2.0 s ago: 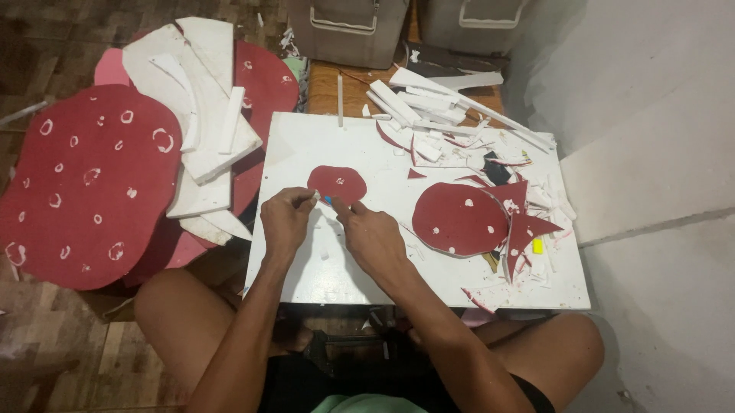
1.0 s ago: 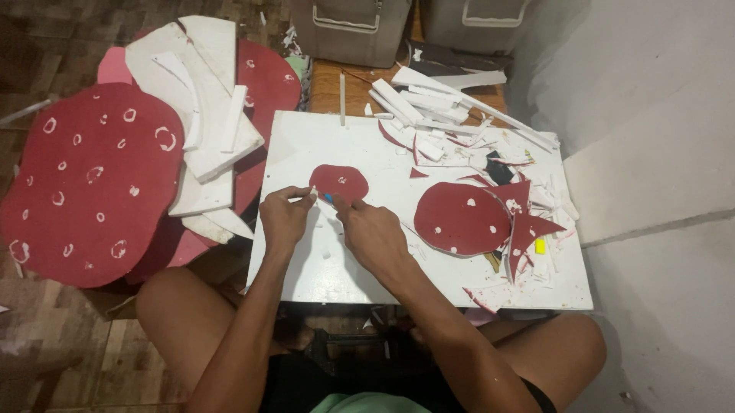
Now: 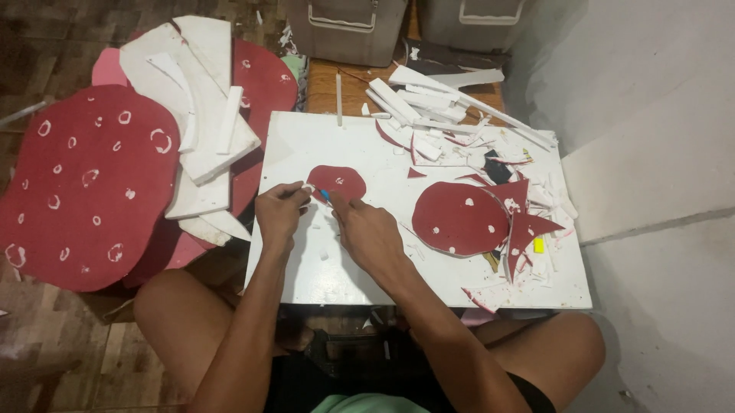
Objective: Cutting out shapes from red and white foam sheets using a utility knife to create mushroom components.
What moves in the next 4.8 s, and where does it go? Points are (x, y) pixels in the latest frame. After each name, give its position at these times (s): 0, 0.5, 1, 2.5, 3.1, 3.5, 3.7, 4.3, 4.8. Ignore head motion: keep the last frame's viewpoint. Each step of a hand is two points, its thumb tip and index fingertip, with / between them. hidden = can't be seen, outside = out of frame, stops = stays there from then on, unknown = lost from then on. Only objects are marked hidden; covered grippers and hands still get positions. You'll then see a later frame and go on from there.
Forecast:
blue utility knife: (326, 196) (323, 197) (322, 198) (371, 221) (330, 215) (337, 214) (378, 224) (393, 236) (393, 236)
medium red foam oval with white dots: (459, 219) (459, 219) (459, 219) (459, 219) (459, 219) (459, 219) (459, 219) (459, 219) (488, 234)
pointed red foam offcut: (525, 228) (525, 228) (525, 228) (525, 228) (525, 228) (525, 228) (525, 228) (535, 210) (523, 206)
small black sandpaper piece: (496, 255) (496, 255) (496, 255) (496, 255) (496, 255) hidden hidden hidden (526, 268)
left hand: (309, 192)/(301, 185) (303, 195)/(301, 187) (308, 194)/(303, 188) (296, 194)/(299, 191) (307, 199)/(302, 196) (305, 202)/(296, 197) (298, 207)/(288, 197) (336, 216)/(331, 208) (350, 218)/(348, 214)
right hand: (337, 208)/(340, 211) (340, 211)/(338, 205) (335, 213)/(338, 210) (375, 238)/(378, 222) (338, 233)/(337, 212) (344, 236)/(345, 213) (378, 251)/(382, 223) (496, 263)/(496, 252) (533, 274)/(533, 270)

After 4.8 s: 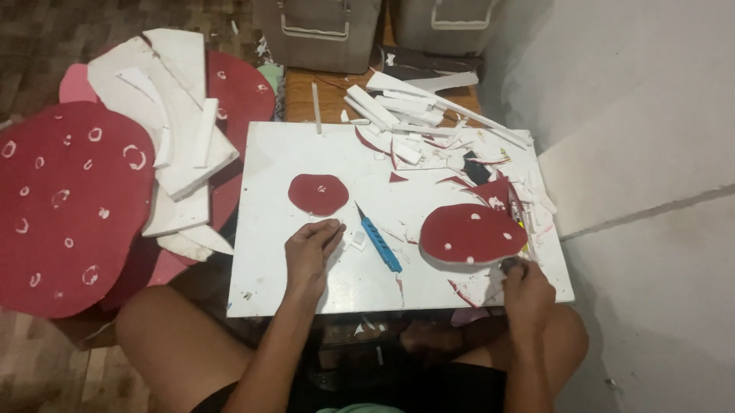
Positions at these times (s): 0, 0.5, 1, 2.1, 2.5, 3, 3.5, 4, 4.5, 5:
small white foam dot: hidden hidden (351, 224) (344, 222) (342, 211) (343, 216) (341, 215) (337, 212) stops
small black sandpaper piece: (509, 265) (453, 256) (356, 217) (365, 219) (349, 214) (344, 208) (344, 207) stops
left hand: (336, 226)/(333, 222) (347, 227)/(345, 219) (350, 230)/(347, 224) (346, 228)/(338, 216) (346, 220)/(336, 209) (348, 217)/(335, 205) (345, 223)/(337, 214) (334, 211)/(326, 204) stops
right hand: (516, 270)/(516, 267) (452, 261)/(453, 250) (364, 235)/(357, 213) (372, 232)/(366, 217) (351, 231)/(347, 210) (358, 230)/(342, 204) (362, 226)/(343, 203) (344, 225)/(334, 199) (352, 218)/(344, 193) (361, 208)/(342, 196)

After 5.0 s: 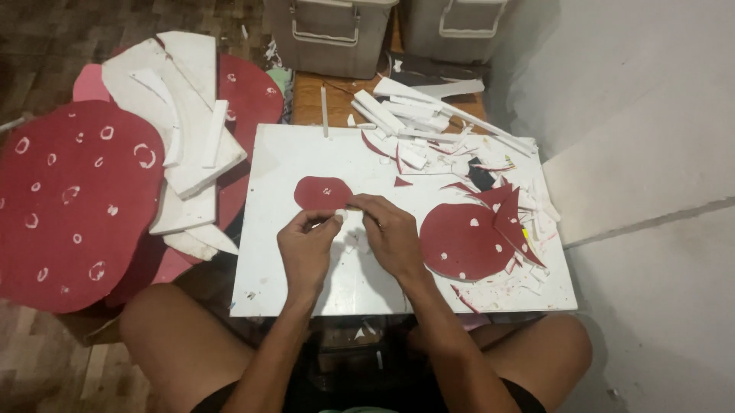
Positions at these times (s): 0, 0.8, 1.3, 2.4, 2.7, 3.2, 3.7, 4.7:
small white foam dot: (340, 212) (332, 208) (329, 209) (332, 205) (332, 207) (326, 204) (326, 208) (294, 226)
small black sandpaper piece: (350, 206) hidden hidden (342, 204) (340, 202) (341, 209) (342, 216) (388, 221)
left hand: (341, 221)/(333, 214) (332, 211)/(324, 198) (333, 211)/(328, 212) (326, 209)/(326, 206) (328, 212)/(329, 211) (325, 208)/(327, 208) (327, 213)/(322, 210) (296, 234)/(289, 220)
right hand: (367, 213)/(349, 201) (359, 222)/(346, 193) (346, 232)/(339, 206) (354, 215)/(346, 196) (354, 215)/(343, 196) (349, 220)/(338, 202) (348, 227)/(342, 229) (386, 252)/(390, 247)

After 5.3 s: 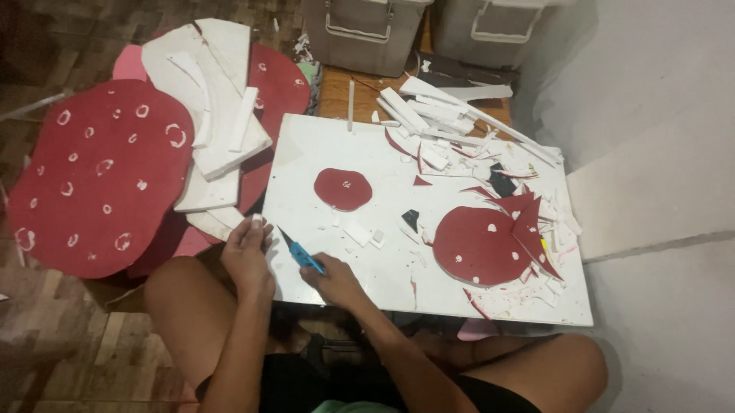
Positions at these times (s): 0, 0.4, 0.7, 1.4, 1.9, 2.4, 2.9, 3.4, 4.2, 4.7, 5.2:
blue utility knife: (303, 256) (347, 222) (341, 253) (329, 251) (326, 251) (329, 257) (327, 250) (326, 250) (328, 256) (326, 246) (325, 248)
small white foam dot: (257, 218) (302, 236) (315, 233) stops
left hand: (256, 223)/(249, 218) (304, 241)/(300, 233) (313, 236)/(312, 230) stops
right hand: (302, 273)/(307, 267) (342, 235)/(346, 231) (336, 265)/(342, 260) (332, 269)/(337, 249) (328, 270)/(334, 249) (333, 281)/(338, 258) (329, 268)/(335, 247) (328, 270)/(334, 248) (331, 278)/(336, 255) (329, 266)/(334, 244) (329, 270)/(332, 246)

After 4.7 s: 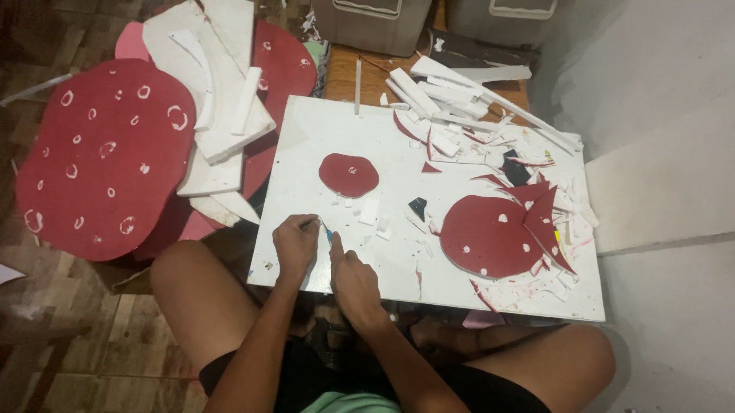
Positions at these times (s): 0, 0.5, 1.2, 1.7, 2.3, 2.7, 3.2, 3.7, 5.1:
blue utility knife: (330, 234) (329, 236) (341, 242) (328, 236) (328, 238) (323, 230) (385, 243) (402, 245) (412, 254)
yellow lighter: (558, 236) (558, 236) (558, 236) (558, 236) (558, 236) (558, 236) (558, 236) (558, 236) (576, 218)
right hand: (332, 255)/(337, 232) (332, 258)/(336, 234) (343, 265)/(351, 244) (330, 257)/(337, 235) (330, 260)/(335, 236) (329, 255)/(330, 229) (386, 258)/(392, 244) (405, 259)/(412, 242) (570, 223)/(584, 230)

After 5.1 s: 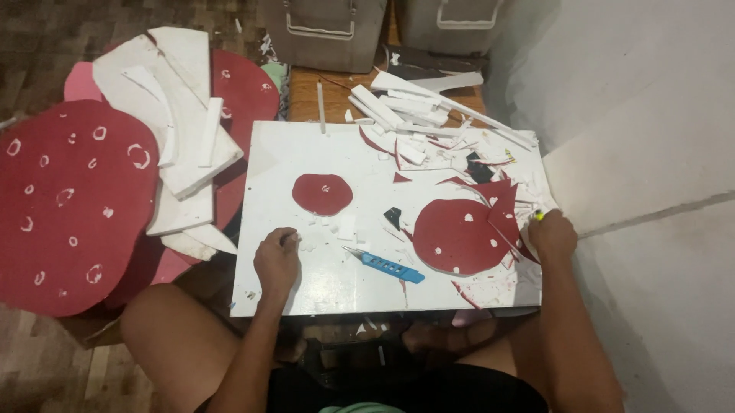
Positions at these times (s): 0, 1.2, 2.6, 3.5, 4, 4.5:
blue utility knife: (388, 266) (388, 266) (402, 277) (304, 244) stops
yellow lighter: (539, 216) (362, 287) (356, 264) stops
left hand: (293, 237)/(296, 234) (354, 233)/(364, 224) (338, 237)/(341, 234) (281, 246)/(277, 237) stops
right hand: (534, 221)/(548, 226) (366, 289)/(368, 284) (412, 289)/(410, 281) (316, 261)/(313, 242) stops

